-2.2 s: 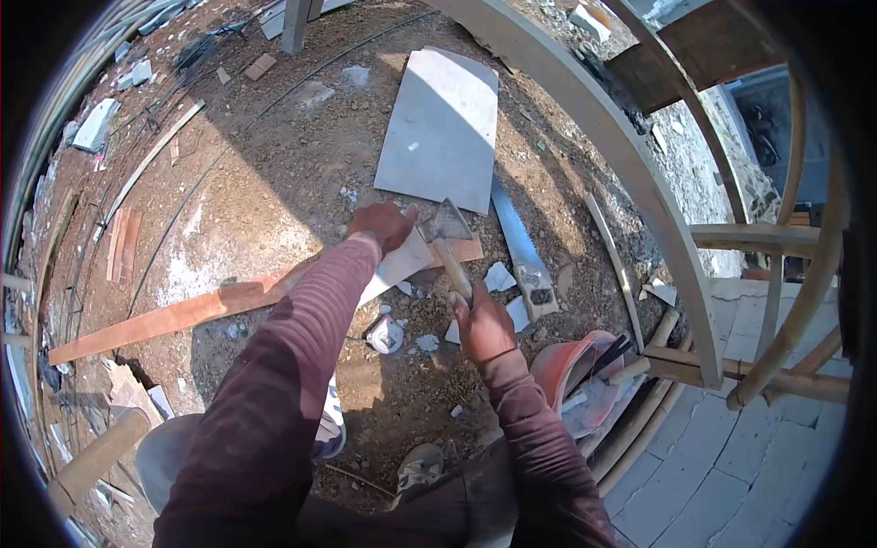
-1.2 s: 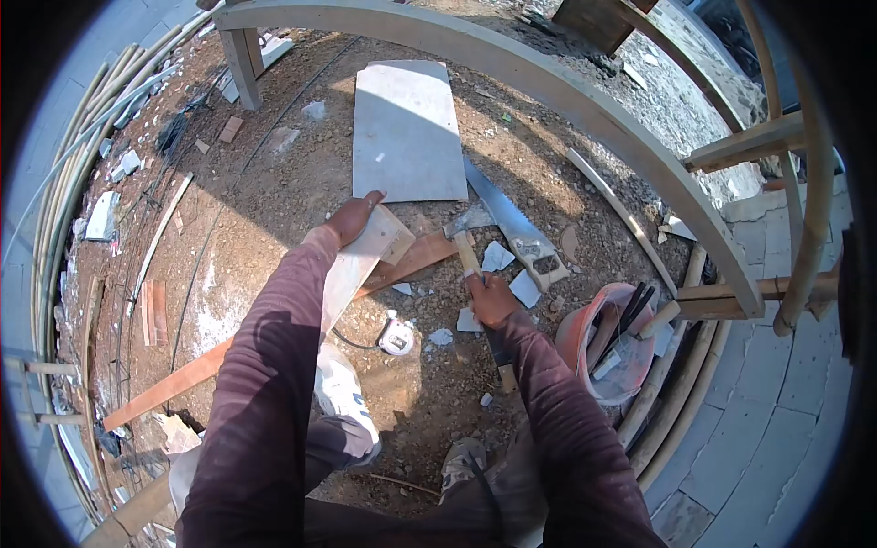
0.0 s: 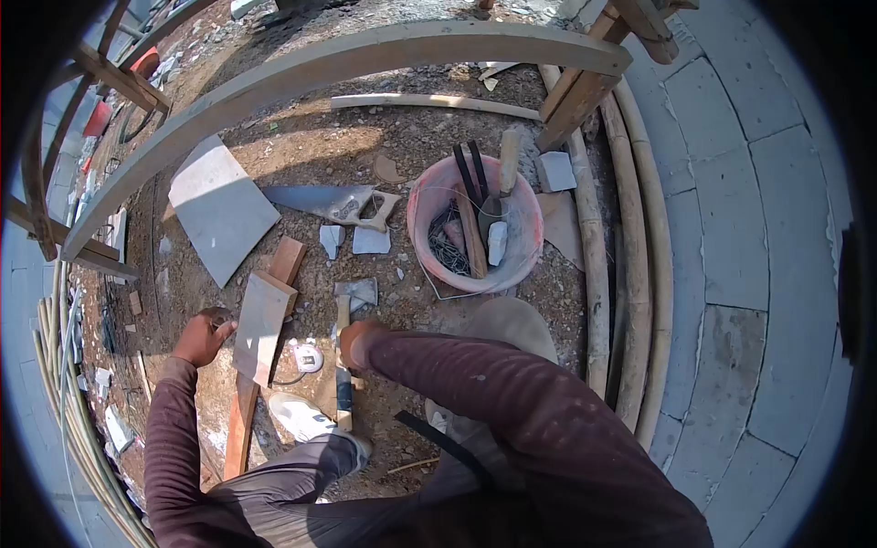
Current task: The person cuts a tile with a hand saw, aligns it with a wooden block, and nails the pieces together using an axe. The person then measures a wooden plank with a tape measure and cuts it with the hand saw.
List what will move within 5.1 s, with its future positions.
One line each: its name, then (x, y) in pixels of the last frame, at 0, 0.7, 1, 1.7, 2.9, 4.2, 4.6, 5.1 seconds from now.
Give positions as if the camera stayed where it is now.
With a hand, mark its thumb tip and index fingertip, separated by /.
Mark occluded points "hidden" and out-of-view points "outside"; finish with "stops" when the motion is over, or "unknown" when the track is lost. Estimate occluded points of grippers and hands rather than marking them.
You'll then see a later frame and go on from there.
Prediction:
axe with taped wooden handle: (344, 333) (346, 342) (346, 342) (346, 342) (346, 342) (346, 342) (344, 349) (361, 305)
left hand: (232, 325)/(223, 318) (230, 346)/(225, 340) (232, 374)/(227, 367) (234, 368)/(230, 361) (266, 334)/(264, 324) (237, 281)/(240, 281) (244, 281)/(245, 283) (245, 284)/(247, 285)
right hand: (340, 356)/(354, 348) (443, 232)/(443, 230) (445, 242)/(443, 235) (444, 248)/(446, 246) (446, 221)/(445, 222) (280, 298)/(291, 302) (313, 308)/(332, 306) (342, 327)/(351, 322)

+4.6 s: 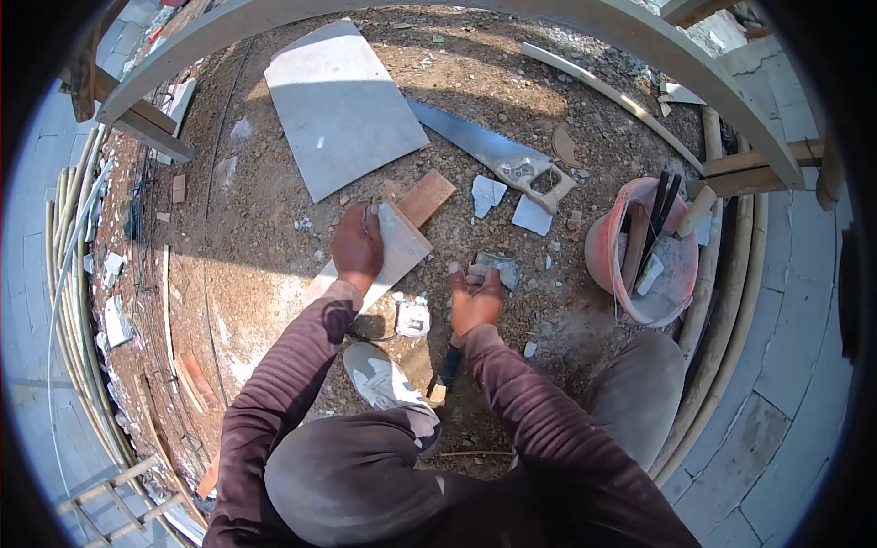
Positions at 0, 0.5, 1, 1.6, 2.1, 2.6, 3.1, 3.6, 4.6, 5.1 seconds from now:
axe with taped wooden handle: (462, 323) (489, 278) (426, 223) (436, 210) (430, 209) (427, 207) (436, 197) (408, 225) (433, 234) (465, 237)
small cut tile with wooden end blocks: (386, 256) (389, 254) (385, 254) (387, 250) (378, 257) (376, 259) (363, 268) stops
left hand: (372, 208)/(368, 210) (372, 212)/(370, 213) (371, 212)/(368, 213) (373, 213)/(368, 213) (376, 215)/(376, 208) (380, 220)/(378, 212) (383, 221)/(377, 214) (385, 224)/(379, 217) (348, 236)/(338, 247) (349, 237)/(342, 251)
right hand: (450, 270)/(470, 273) (469, 299)/(478, 296) (434, 254)/(443, 238) (416, 249)/(445, 230) (413, 241)/(440, 226) (411, 241)/(438, 225) (429, 228)/(447, 211) (433, 257)/(427, 222) (449, 264)/(452, 241) (480, 285)/(488, 266)

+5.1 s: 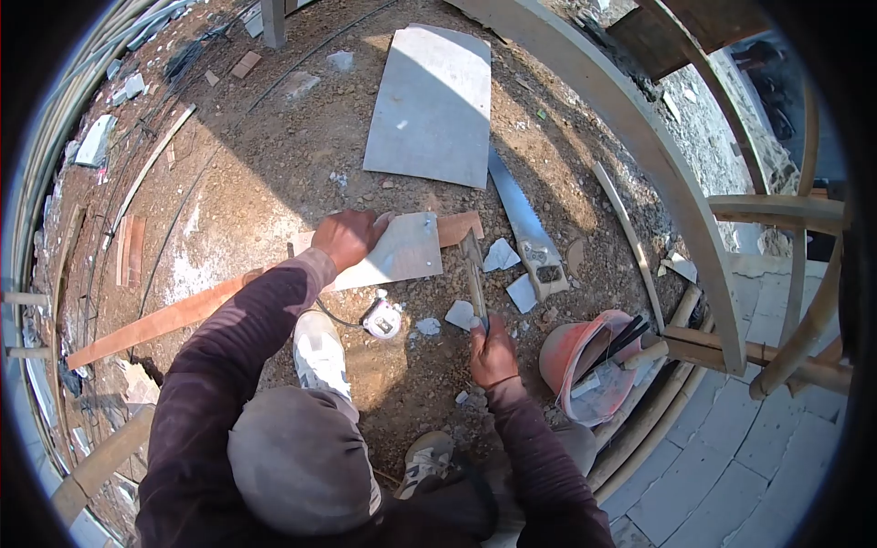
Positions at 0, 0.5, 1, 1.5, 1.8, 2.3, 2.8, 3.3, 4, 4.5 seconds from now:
axe with taped wooden handle: (476, 281) (523, 273) (471, 283) (455, 245) (528, 335) (457, 260) (451, 246) (486, 243) (499, 265) (476, 297)
small cut tile with wooden end blocks: (381, 253) (379, 254) (377, 254) (378, 255) (377, 255) (383, 256) (382, 255) (383, 256) (383, 247) (426, 269)
left hand: (387, 221)/(368, 227) (387, 221)/(371, 229) (388, 220)/(371, 229) (389, 225)/(371, 232) (384, 222)/(372, 228) (392, 222)/(377, 228) (390, 224)/(375, 231) (392, 223)/(376, 233) (384, 207)/(367, 218) (411, 239)/(377, 242)
right hand: (473, 325)/(485, 314) (490, 298)/(495, 264) (464, 299)/(483, 283) (463, 279)/(480, 280) (473, 304)/(483, 288) (464, 290)/(481, 292) (462, 282)/(481, 286) (472, 279)/(487, 273) (493, 292)/(496, 299) (451, 316)/(477, 277)

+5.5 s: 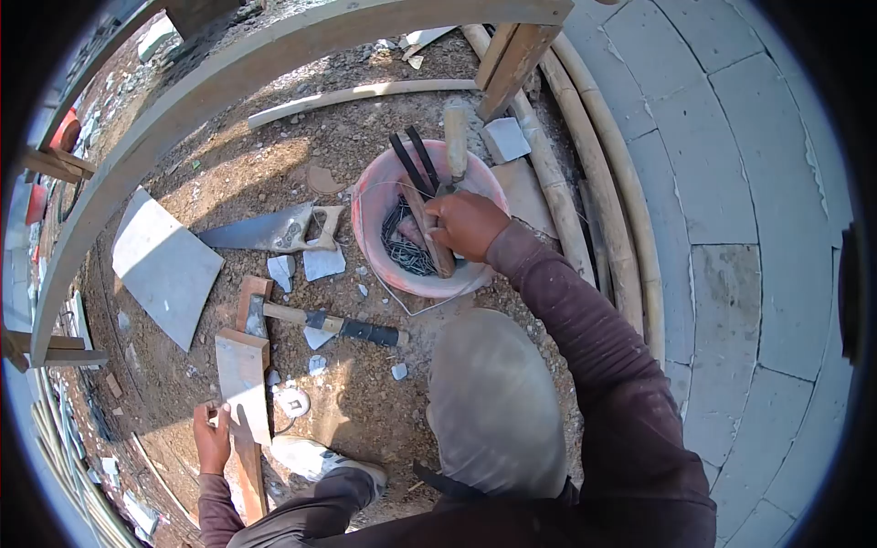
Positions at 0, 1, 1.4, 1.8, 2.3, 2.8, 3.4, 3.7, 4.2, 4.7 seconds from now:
left hand: (223, 408)/(215, 406) (273, 545)/(260, 538) (264, 535)/(253, 533) (257, 526)/(248, 525) (256, 531)/(249, 532) (259, 534)/(249, 531) (254, 528)/(240, 520) (250, 519)/(237, 510) (250, 530)/(236, 525) (254, 533)/(240, 526)
right hand: (434, 231)/(440, 225) (407, 244)/(402, 237) (410, 257)/(406, 253) (395, 245)/(386, 239) (410, 259)/(411, 256) (408, 255)/(410, 251) (408, 255)/(410, 252) (406, 241)/(413, 236) (429, 223)/(424, 222) (450, 225)/(442, 217)

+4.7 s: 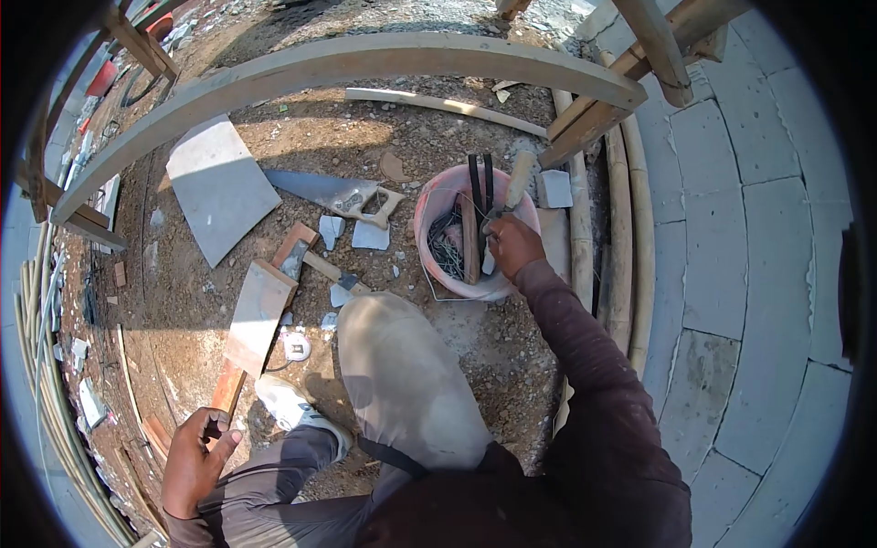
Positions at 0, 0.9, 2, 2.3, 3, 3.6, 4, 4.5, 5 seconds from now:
axe with taped wooden handle: (329, 270) (329, 270) (329, 270) (329, 270) (329, 270) (329, 267) (318, 250) (270, 292) (271, 299)
small bunch of metal nails: (489, 230) hidden (398, 286) (229, 340) (247, 301) stops
left hand: (236, 438)/(223, 429) (234, 434)/(221, 430) (226, 420)/(219, 412) (223, 348)/(231, 338) (252, 298)/(253, 294) stops
right hand: (492, 242)/(488, 233) (445, 245)/(445, 243) (379, 264)/(375, 263) (232, 334)/(232, 337) (350, 280)/(361, 257) (358, 299)/(362, 284) (344, 294)/(349, 288) (306, 317)/(311, 309) (306, 319)/(302, 306)

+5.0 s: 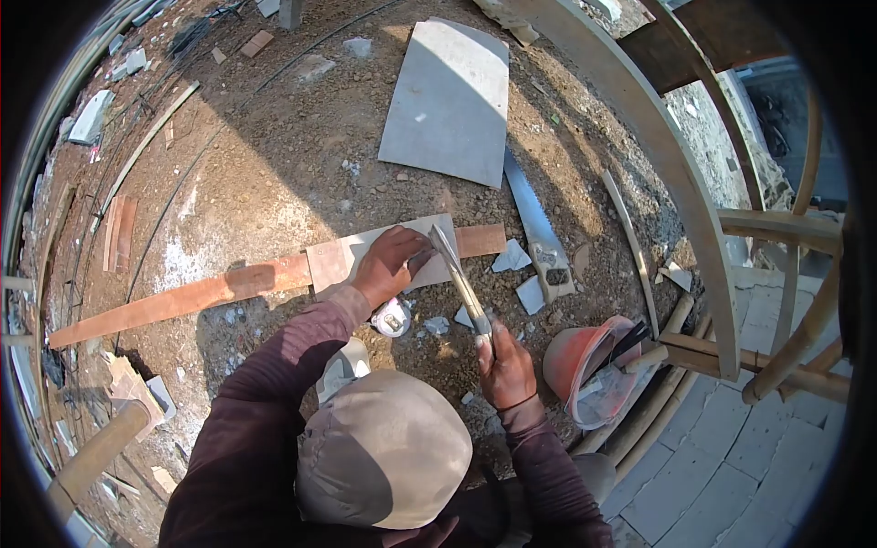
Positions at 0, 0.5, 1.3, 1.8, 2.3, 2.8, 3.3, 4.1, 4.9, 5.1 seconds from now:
axe with taped wooden handle: (462, 284) (556, 308) (565, 293) (692, 314) (655, 286) (744, 373) (633, 406) (480, 292) (614, 309) (630, 304)
small cut tile with wooden end blocks: (381, 258) (401, 260) (400, 254) (400, 252) (397, 253) (399, 252) (404, 250) (407, 255) (416, 263) (420, 267)
left hand: (428, 257)/(428, 248) (399, 234)/(376, 227) (406, 221)/(387, 223) (406, 221)/(392, 220) (405, 222)/(393, 220) (409, 220)/(391, 221) (411, 221)/(393, 222) (421, 223)/(402, 225) (421, 228)/(399, 234) (440, 242)/(416, 232)
right hand: (482, 338)/(488, 323) (529, 347)/(528, 345) (521, 353)/(525, 324) (568, 355)/(560, 322) (580, 349)/(571, 317) (585, 358)/(560, 344) (524, 354)/(514, 335) (477, 330)/(488, 342) (558, 343)/(544, 352) (569, 340)/(557, 351)

